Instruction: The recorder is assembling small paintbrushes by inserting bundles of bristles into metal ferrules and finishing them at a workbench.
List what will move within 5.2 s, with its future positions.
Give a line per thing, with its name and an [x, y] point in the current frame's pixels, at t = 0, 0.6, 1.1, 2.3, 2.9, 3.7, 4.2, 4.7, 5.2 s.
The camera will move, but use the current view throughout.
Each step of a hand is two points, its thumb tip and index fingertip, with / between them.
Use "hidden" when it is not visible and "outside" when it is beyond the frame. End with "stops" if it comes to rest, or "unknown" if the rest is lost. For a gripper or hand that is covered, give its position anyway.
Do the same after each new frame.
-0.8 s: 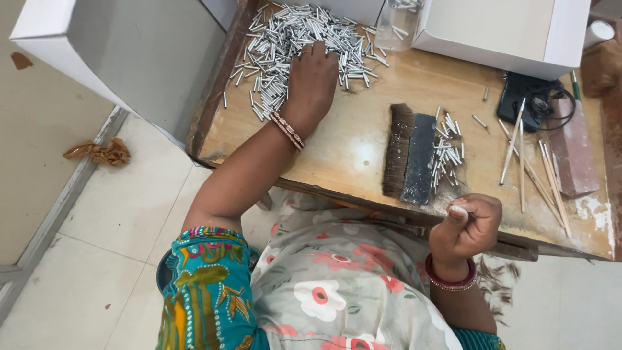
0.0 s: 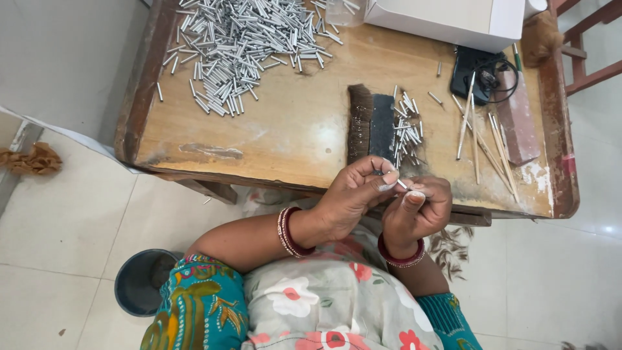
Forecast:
small tuft of brown bristles: hidden hidden hidden hidden hidden [390, 189] [384, 190] [408, 196] [431, 201]
left hand: [390, 177]/[394, 175] [388, 185]/[390, 179] [389, 191]/[390, 187] [357, 168]/[339, 120] [354, 185]/[352, 171] [385, 190]/[376, 191] [373, 182]/[368, 186] [383, 189]/[375, 192] [281, 60]/[280, 52]
right hand: [416, 196]/[417, 190] [398, 198]/[415, 189] [401, 192]/[414, 190] [373, 190]/[383, 183] [363, 178]/[367, 176] [391, 193]/[396, 188] [409, 196]/[416, 176] [387, 192]/[393, 192] [418, 194]/[423, 192]

